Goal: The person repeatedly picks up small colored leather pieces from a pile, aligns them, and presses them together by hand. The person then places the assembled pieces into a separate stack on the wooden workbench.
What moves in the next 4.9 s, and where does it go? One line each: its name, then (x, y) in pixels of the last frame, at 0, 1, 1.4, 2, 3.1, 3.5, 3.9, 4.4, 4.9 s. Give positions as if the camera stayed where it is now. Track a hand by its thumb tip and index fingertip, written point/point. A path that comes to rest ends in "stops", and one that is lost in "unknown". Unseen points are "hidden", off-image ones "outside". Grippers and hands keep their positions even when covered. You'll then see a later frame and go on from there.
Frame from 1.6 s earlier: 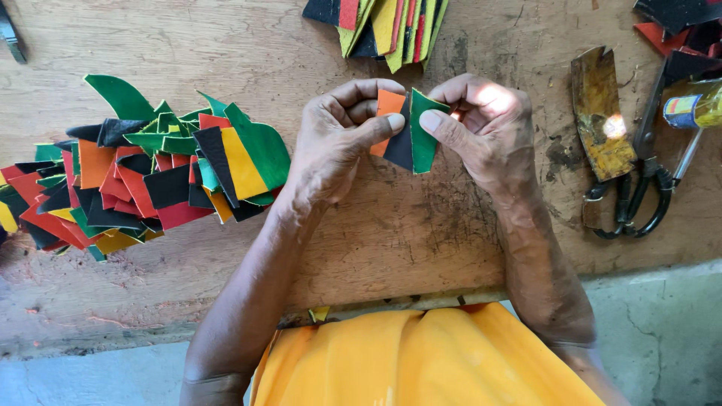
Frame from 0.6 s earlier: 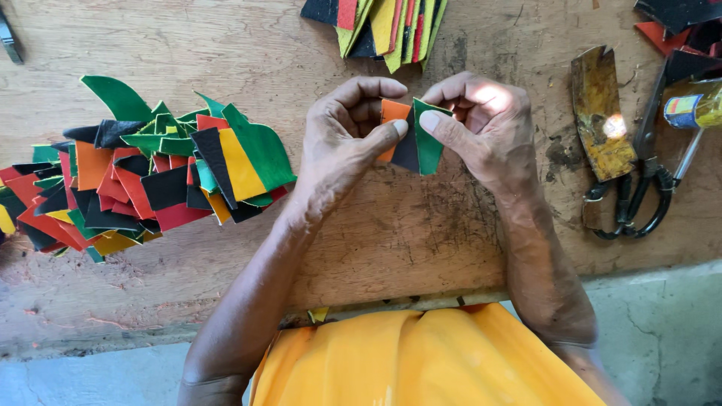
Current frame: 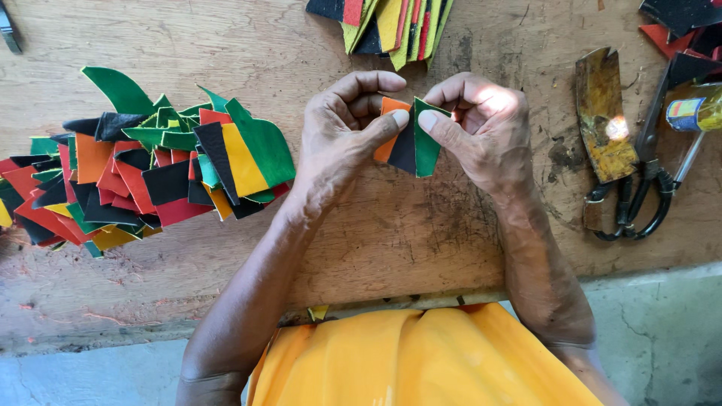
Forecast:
orange and black leather piece: (397, 135) (403, 155) (397, 123) (401, 127) (381, 165) (377, 157) (373, 157) stops
tapered green leather piece: (428, 136) (427, 146) (423, 119) (426, 120) (394, 141) (389, 133) (392, 147) (394, 156) (394, 160)
left hand: (404, 116)/(401, 82) (403, 121)/(404, 114) (401, 115)/(395, 74) (406, 118)/(402, 111) (374, 196)/(376, 168) (369, 191)/(369, 164) stops
right hand: (424, 117)/(426, 104) (415, 114)/(418, 116) (423, 118)/(422, 109) (430, 118)/(438, 109) (390, 149)/(402, 142) (389, 146)/(406, 145) (387, 153)/(399, 149) (424, 212)/(434, 212) (416, 193)/(426, 192)

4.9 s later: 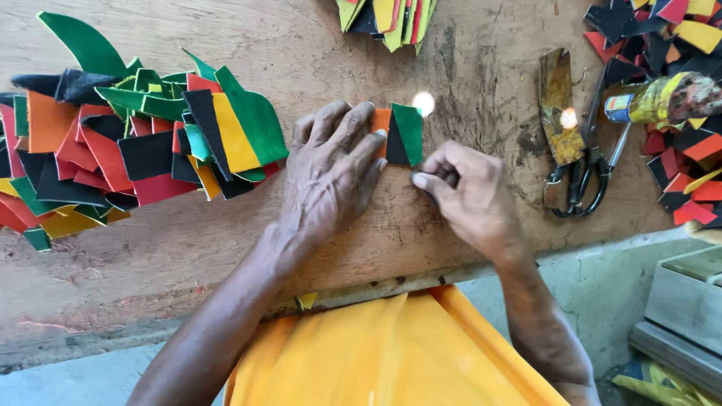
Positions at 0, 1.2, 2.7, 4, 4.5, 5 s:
orange and black leather piece: (388, 134) (404, 140) (222, 132) (243, 115) stops
tapered green leather piece: (408, 132) (413, 115) (245, 118) (277, 99) stops
red and black leather piece: hidden hidden (398, 1) outside (399, 77) (392, 81)
notched green leather piece: hidden hidden (423, 3) outside (409, 85) (410, 95)
left hand: (381, 167)/(380, 136) (387, 162)/(379, 132) (368, 186)/(377, 161) (412, 55)/outside (385, 49)/(392, 51) (383, 82)/(395, 52)
right hand: (420, 170)/(431, 168) (430, 172)/(438, 171) (245, 146)/(230, 94) outside (414, 95)/(419, 64) (405, 91)/(416, 95)

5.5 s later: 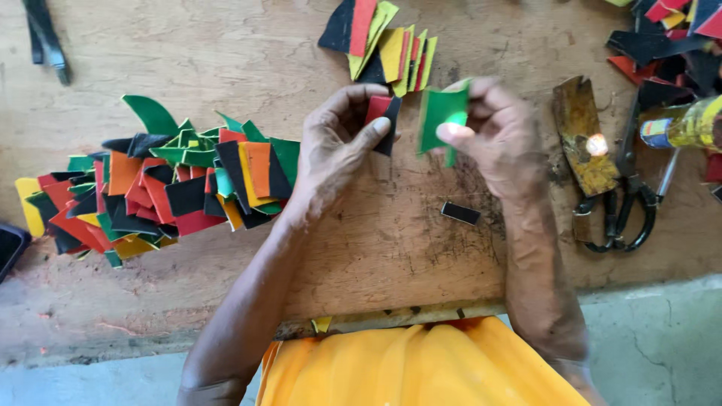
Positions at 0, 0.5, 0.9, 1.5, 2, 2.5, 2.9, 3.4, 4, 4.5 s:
red and black leather piece: (382, 122) (391, 125) (388, 127) (389, 133) (390, 151) (390, 153) (390, 156) (397, 166) (397, 170) (391, 153)
notched green leather piece: (443, 120) (431, 127) (429, 128) (424, 133) (426, 148) (428, 149) (427, 153) (433, 163) (434, 167) (428, 155)
left hand: (385, 117)/(381, 89) (391, 132)/(393, 108) (388, 134)/(394, 106) (389, 138)/(395, 109) (393, 133)/(402, 126) (392, 136)/(400, 127) (395, 139)/(402, 132) (405, 147)/(411, 142) (405, 152)/(410, 152) (396, 149)/(400, 122)
right hand: (448, 123)/(456, 98) (435, 129)/(436, 102) (432, 130)/(431, 103) (429, 134)/(429, 106) (423, 140)/(430, 120) (426, 140)/(434, 119) (423, 144)/(431, 125) (421, 144)/(424, 140) (421, 147)/(425, 145) (418, 150)/(419, 144)

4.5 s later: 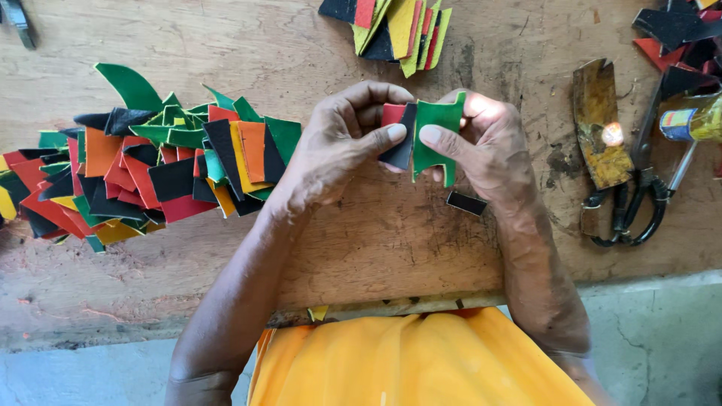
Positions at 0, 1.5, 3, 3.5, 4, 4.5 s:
red and black leather piece: (397, 135) (394, 137) (392, 133) (393, 127) (391, 126) (389, 121)
notched green leather piece: (437, 138) (432, 137) (431, 139) (432, 124) stops
left hand: (402, 130)/(407, 100) (405, 136)/(407, 109) (405, 137)/(405, 122) (402, 143)/(409, 113) stops
right hand: (427, 132)/(427, 125) (418, 132)/(424, 128) (417, 142)/(418, 129) (423, 148)/(415, 134) (421, 148)/(415, 136) (418, 144)/(413, 124)

